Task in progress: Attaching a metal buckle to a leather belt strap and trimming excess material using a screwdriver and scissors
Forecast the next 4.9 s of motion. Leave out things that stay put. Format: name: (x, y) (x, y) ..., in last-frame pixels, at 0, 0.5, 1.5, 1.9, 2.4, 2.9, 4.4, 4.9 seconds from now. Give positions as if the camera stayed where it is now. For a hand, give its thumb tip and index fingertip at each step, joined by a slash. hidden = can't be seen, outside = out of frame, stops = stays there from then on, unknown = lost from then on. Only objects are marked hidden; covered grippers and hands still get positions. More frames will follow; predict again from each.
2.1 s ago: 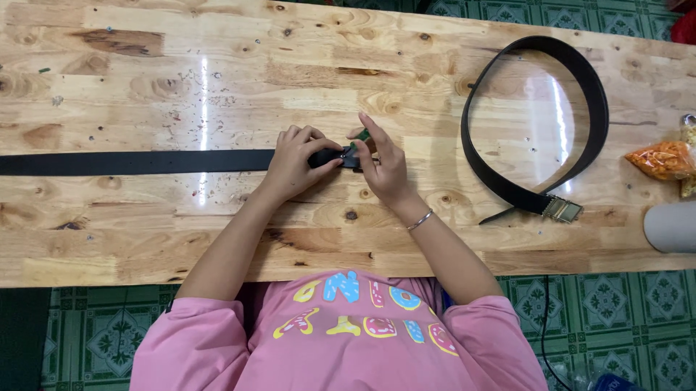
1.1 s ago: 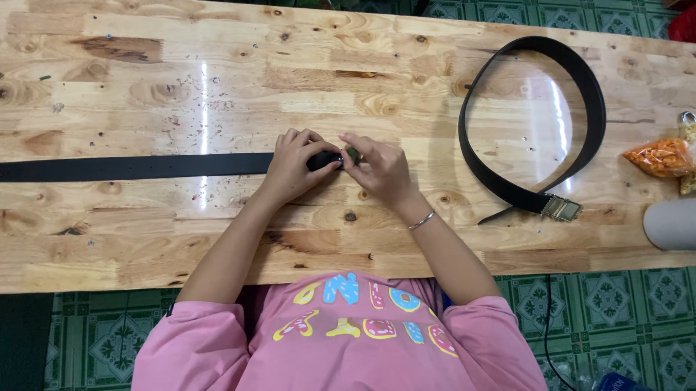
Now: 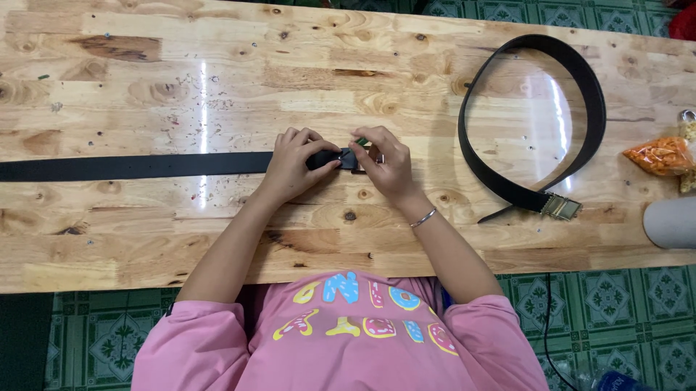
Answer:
right hand: (350, 146)/(352, 130) (353, 144)/(357, 131) (372, 132)/(371, 104) (354, 147)/(363, 122) (351, 148)/(348, 122) (360, 146)/(359, 118) (359, 140)/(369, 122) (359, 140)/(371, 122)

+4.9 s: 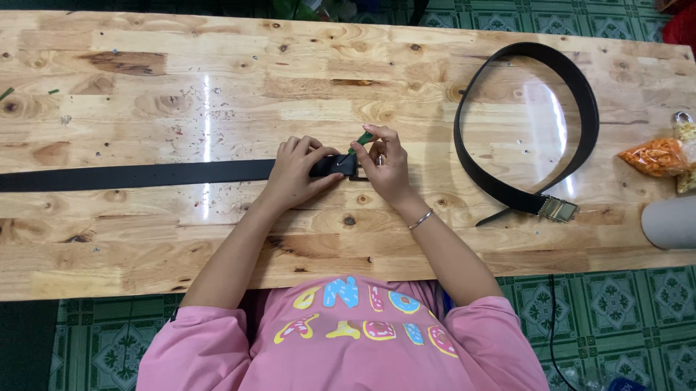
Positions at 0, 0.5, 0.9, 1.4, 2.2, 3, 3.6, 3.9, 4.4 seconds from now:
small green screwdriver: (360, 142) (361, 143) (353, 148) (353, 140) (355, 140) (361, 151) (347, 155) stops
left hand: (340, 176)/(336, 154) (340, 176)/(335, 154) (339, 176)/(335, 154) (340, 176)/(335, 154) (341, 176)/(336, 153) (358, 177)/(363, 144) (345, 168)/(355, 146) (339, 161)/(351, 140) (342, 162)/(351, 142)
right hand: (356, 146)/(368, 128) (358, 146)/(369, 128) (347, 150)/(352, 131) (357, 144)/(354, 118) (351, 149)/(355, 126) (348, 154)/(365, 129) (346, 156)/(338, 149) (347, 150)/(338, 145) (342, 154)/(347, 146)

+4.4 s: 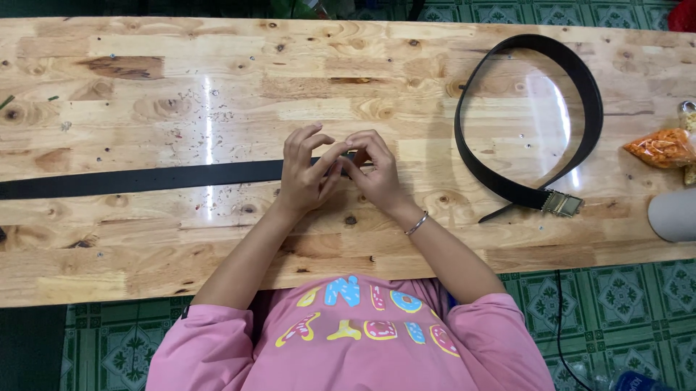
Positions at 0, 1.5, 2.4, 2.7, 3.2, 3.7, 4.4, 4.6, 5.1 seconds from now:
small green screwdriver: (350, 154) (349, 158) (335, 157) (333, 158) (340, 156) (347, 154) (356, 152) stops

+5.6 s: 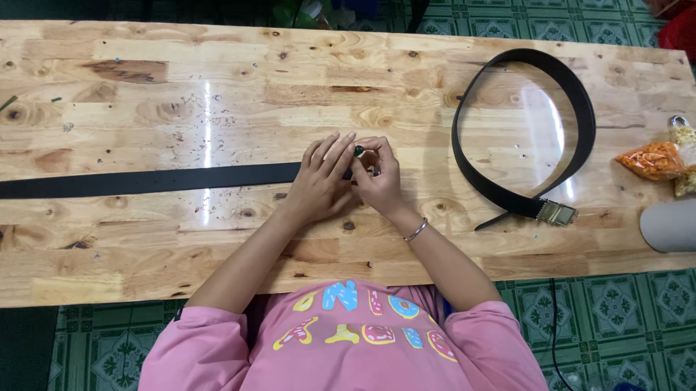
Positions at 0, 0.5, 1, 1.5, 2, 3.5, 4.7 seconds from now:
small green screwdriver: (358, 152) (354, 154) (352, 153) (350, 153) (348, 152) (355, 148) (344, 157)
left hand: (353, 188)/(357, 145) (345, 175)/(351, 143) (341, 174)/(355, 151) (331, 170)/(354, 146) (340, 186)/(331, 146) (354, 186)/(346, 164) (347, 183)/(338, 173)
right hand: (352, 155)/(359, 148) (350, 157)/(359, 151) (341, 160)/(355, 156) (341, 161)/(344, 152) (345, 156)/(350, 147) (349, 152)/(361, 147) (340, 162)/(347, 156)

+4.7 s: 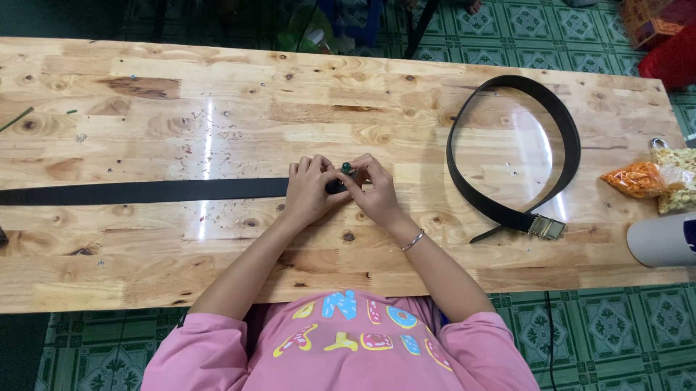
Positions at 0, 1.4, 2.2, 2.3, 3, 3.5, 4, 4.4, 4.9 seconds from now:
left hand: (347, 195)/(339, 185) (348, 178)/(343, 176) (352, 185)/(348, 165) (352, 185)/(348, 166) (347, 184)/(345, 169) (345, 179)/(346, 174) (341, 179)/(346, 177) (323, 168)/(332, 157) (321, 162)/(331, 158)
right hand: (342, 173)/(348, 168) (356, 166)/(347, 147) (357, 163)/(348, 145) (356, 163)/(348, 145) (353, 165)/(343, 148) (356, 163)/(349, 139) (347, 170)/(348, 150) (351, 166)/(348, 150) (354, 166)/(350, 142)

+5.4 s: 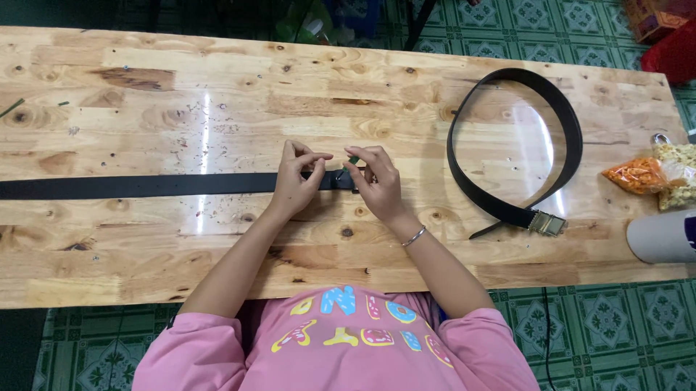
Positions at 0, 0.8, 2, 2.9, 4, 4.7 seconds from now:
left hand: (322, 158)/(331, 155) (322, 161)/(332, 160) (305, 150)/(322, 151) stops
right hand: (348, 164)/(350, 144) (352, 159)/(352, 139) (350, 162)/(349, 140) (347, 162)/(342, 142) (345, 159)/(353, 154) (333, 164)/(343, 161)

